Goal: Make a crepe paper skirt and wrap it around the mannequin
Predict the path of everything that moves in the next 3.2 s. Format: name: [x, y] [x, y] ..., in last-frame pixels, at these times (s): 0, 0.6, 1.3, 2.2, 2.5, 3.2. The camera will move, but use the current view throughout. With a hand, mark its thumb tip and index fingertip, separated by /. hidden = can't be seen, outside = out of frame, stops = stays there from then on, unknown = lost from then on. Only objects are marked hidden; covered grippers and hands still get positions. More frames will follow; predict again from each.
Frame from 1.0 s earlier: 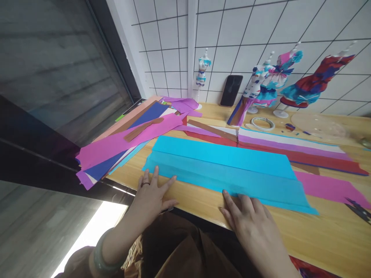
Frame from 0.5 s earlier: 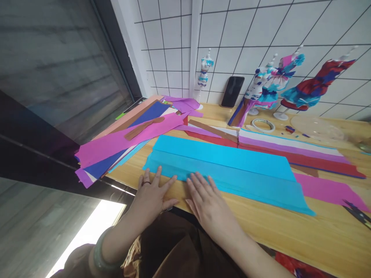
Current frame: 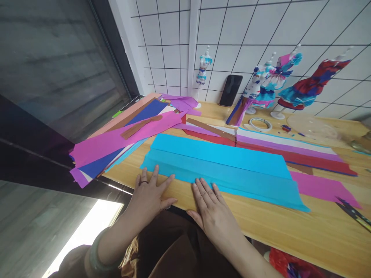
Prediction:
left hand: [174, 199]/[173, 175] [174, 199]/[172, 175] [174, 198]/[171, 174] [159, 188]/[150, 167] [159, 187]/[148, 167] [191, 202]/[181, 175]
right hand: [189, 209]/[191, 185] [210, 217]/[214, 193] [253, 210]/[247, 194] [281, 228]/[274, 214] [294, 230]/[282, 217] [286, 232]/[280, 219]

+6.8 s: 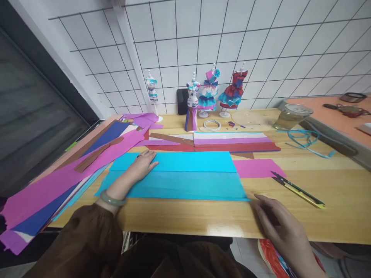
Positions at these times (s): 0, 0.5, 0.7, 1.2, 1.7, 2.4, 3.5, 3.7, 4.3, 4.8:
turquoise crepe paper sheet: [173, 175] [174, 174] [175, 171] [172, 165] [168, 164] [172, 168] [172, 173] [171, 173] [173, 174] [182, 167]
left hand: [159, 163]/[157, 153] [161, 160]/[159, 157] [157, 155]/[156, 153] [165, 159]/[167, 149] [181, 188]/[182, 190] [180, 196]/[180, 196] [105, 173]/[105, 177] [106, 173]/[105, 177] [103, 173]/[102, 176] [110, 163]/[109, 165]
right hand: [257, 210]/[254, 200] [256, 210]/[255, 202] [260, 210]/[258, 202] [258, 209]/[254, 199] [254, 208]/[252, 200] [227, 200]/[221, 193] [223, 214]/[218, 209] [219, 190]/[213, 189] [205, 157]/[205, 157] [218, 147]/[217, 148]

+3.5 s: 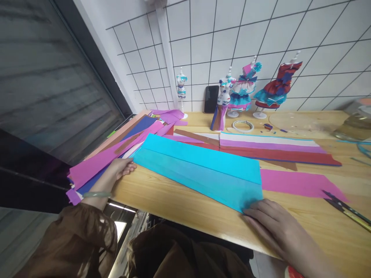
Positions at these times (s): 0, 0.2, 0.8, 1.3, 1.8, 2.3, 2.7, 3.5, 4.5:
turquoise crepe paper sheet: [197, 168] [195, 168] [196, 170] [208, 164] [203, 151] [203, 155] [202, 157] [201, 154] [199, 154]
left hand: [135, 159]/[135, 163] [136, 160]/[135, 163] [133, 159]/[132, 161] [140, 151]/[139, 153] [141, 130]/[141, 131] [170, 137]/[170, 141] [181, 146]/[179, 154] [183, 150]/[182, 154] [189, 152]/[187, 155]
right hand: [250, 223]/[243, 215] [246, 196]/[239, 194] [231, 159]/[231, 159] [250, 150]/[248, 150] [248, 146]/[249, 150] [234, 151]/[234, 153] [231, 156]/[231, 152] [206, 187]/[202, 183] [224, 203]/[235, 226]

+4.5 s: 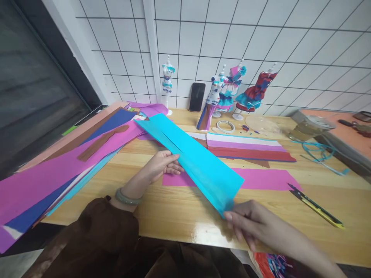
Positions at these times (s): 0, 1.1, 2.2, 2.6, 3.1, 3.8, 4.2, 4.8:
black and yellow scissors: [315, 206] [315, 206] [301, 218] [252, 243] [256, 246] [250, 238] [249, 238] [245, 234]
left hand: [181, 155]/[178, 159] [200, 182]/[201, 183] [202, 187]/[204, 181] [205, 192]/[207, 183] [214, 197]/[214, 193] [219, 204]/[220, 202] [222, 208]/[223, 207] [222, 210]/[223, 210]
right hand: [225, 214]/[235, 235] [221, 211]/[217, 227] [298, 212]/[289, 205] [248, 238]/[236, 238] [245, 227]/[235, 239] [238, 215]/[229, 228] [237, 218]/[239, 240] [237, 216]/[238, 239]

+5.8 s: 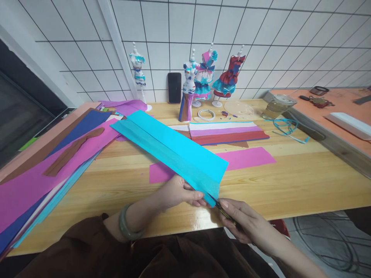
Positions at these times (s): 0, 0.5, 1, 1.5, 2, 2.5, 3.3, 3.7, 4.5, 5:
black and yellow scissors: [228, 215] [227, 215] [226, 214] [221, 211] [218, 210] [218, 210] [215, 208] [212, 205] stops
left hand: [207, 196]/[209, 197] [205, 196]/[207, 196] [205, 197]/[208, 198] [206, 198]/[207, 199] [205, 199]/[206, 199] [204, 199]/[206, 198] [195, 190]/[196, 192] [196, 191]/[196, 192] [195, 192]/[196, 192] [188, 184]/[190, 181]
right hand: [221, 202]/[226, 221] [219, 200]/[226, 222] [219, 201]/[224, 222] [212, 197]/[209, 207] [211, 195]/[208, 206] [210, 196]/[209, 207] [207, 193]/[212, 208] [204, 190]/[210, 208] [202, 191]/[208, 206] [204, 191]/[212, 207]

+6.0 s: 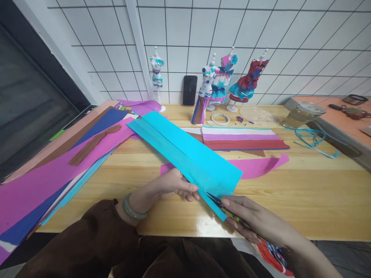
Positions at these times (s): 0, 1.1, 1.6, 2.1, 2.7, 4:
black and yellow scissors: [230, 212] [217, 205] [214, 202] [212, 201] [211, 200] [208, 193]
left hand: [201, 190]/[201, 189] [201, 189]/[203, 191] [201, 191]/[204, 188] [201, 191]/[203, 188] [201, 191]/[203, 189] [198, 183]/[201, 186]
right hand: [222, 200]/[230, 221] [209, 188]/[214, 209] [207, 187]/[215, 208] [207, 188]/[213, 209] [206, 187]/[213, 208] [203, 182]/[210, 199]

